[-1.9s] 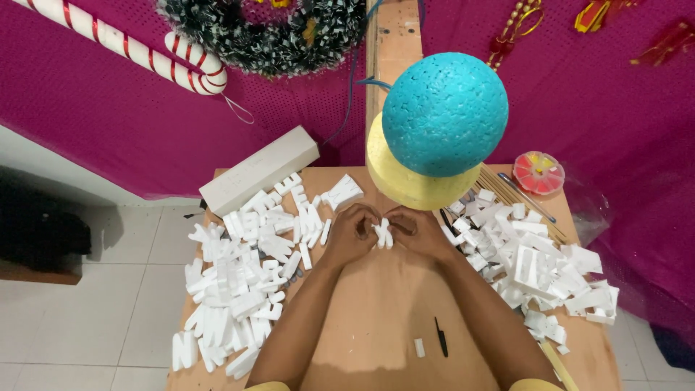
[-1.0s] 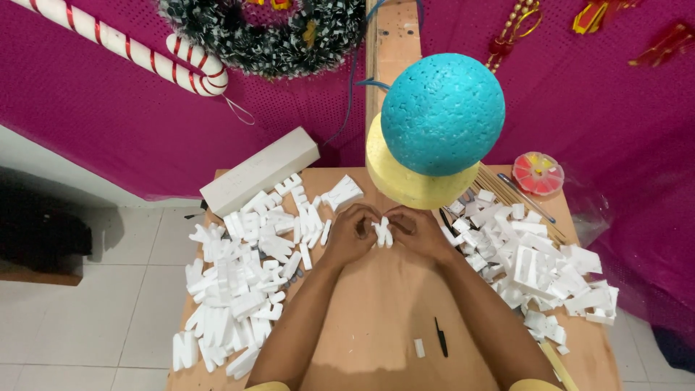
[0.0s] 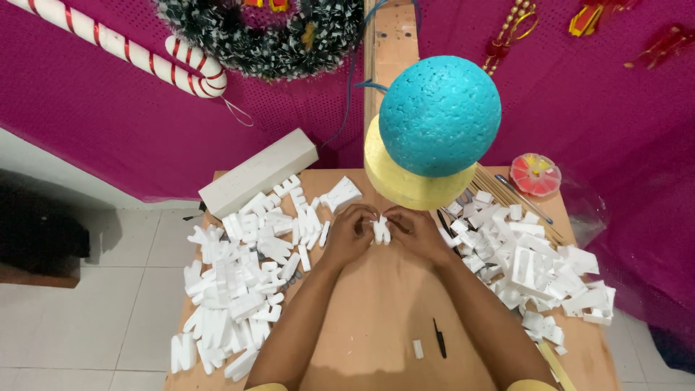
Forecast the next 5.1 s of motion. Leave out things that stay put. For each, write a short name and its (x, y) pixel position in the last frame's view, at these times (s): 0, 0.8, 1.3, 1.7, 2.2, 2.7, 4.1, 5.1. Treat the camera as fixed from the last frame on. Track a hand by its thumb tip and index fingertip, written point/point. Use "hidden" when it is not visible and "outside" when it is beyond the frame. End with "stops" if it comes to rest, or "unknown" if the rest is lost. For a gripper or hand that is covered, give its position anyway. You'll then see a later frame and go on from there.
white foam letter M: (381, 230) (383, 219) (405, 215) (421, 226) (420, 268) (419, 259) (395, 248) (393, 237)
left hand: (372, 227)/(376, 220) (366, 221)/(380, 214) (358, 234)/(369, 224) (348, 247)/(358, 237) (375, 284)/(373, 270) (378, 288)/(379, 283) (365, 240)/(364, 219) (386, 253)/(375, 205)
right hand: (388, 224)/(381, 215) (386, 224)/(384, 205) (405, 224)/(412, 201) (429, 226)/(436, 208) (426, 271)/(437, 246) (423, 263)/(437, 242) (393, 268)/(397, 234) (387, 255)/(389, 227)

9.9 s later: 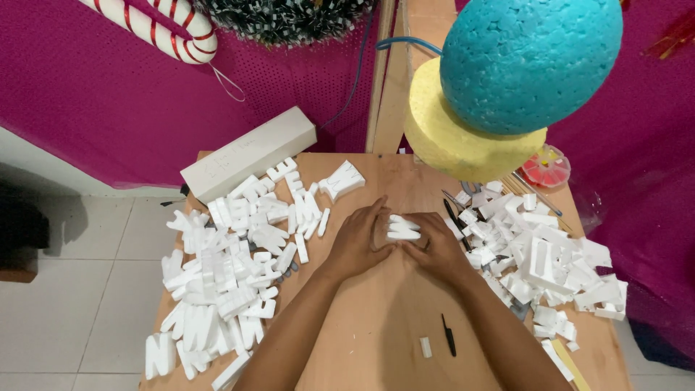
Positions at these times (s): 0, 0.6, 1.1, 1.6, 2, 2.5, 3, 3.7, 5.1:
white foam letter M: (403, 228) (402, 227) (401, 226) (401, 225) (413, 227) (431, 257) (417, 288) (413, 289) (408, 278)
left hand: (391, 252)/(385, 197) (391, 251)/(384, 197) (391, 251)/(385, 196) (392, 250)/(384, 196) (396, 256)/(378, 194) (369, 241)/(361, 228) (404, 302)/(398, 288) (398, 299)/(399, 291) (394, 282)/(389, 269)
right hand: (399, 244)/(401, 217) (399, 243)/(402, 216) (399, 242)/(401, 214) (397, 241)/(401, 215) (406, 243)/(416, 215) (429, 269)/(437, 247) (417, 298)/(414, 274) (416, 300)/(410, 274) (421, 302)/(415, 264)

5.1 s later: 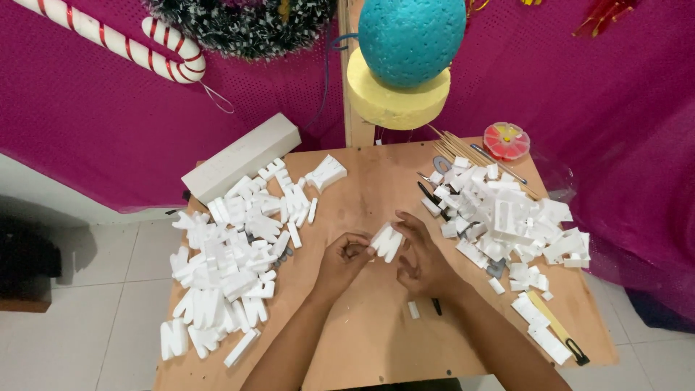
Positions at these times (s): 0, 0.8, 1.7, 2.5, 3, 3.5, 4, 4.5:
white foam letter M: (387, 242) (390, 188) (369, 191) stops
left hand: (376, 248)/(371, 238) (343, 213)/(348, 205) (360, 195)/(363, 187) stops
right hand: (401, 261)/(390, 226) (390, 208)/(393, 186) (376, 199)/(372, 186) stops

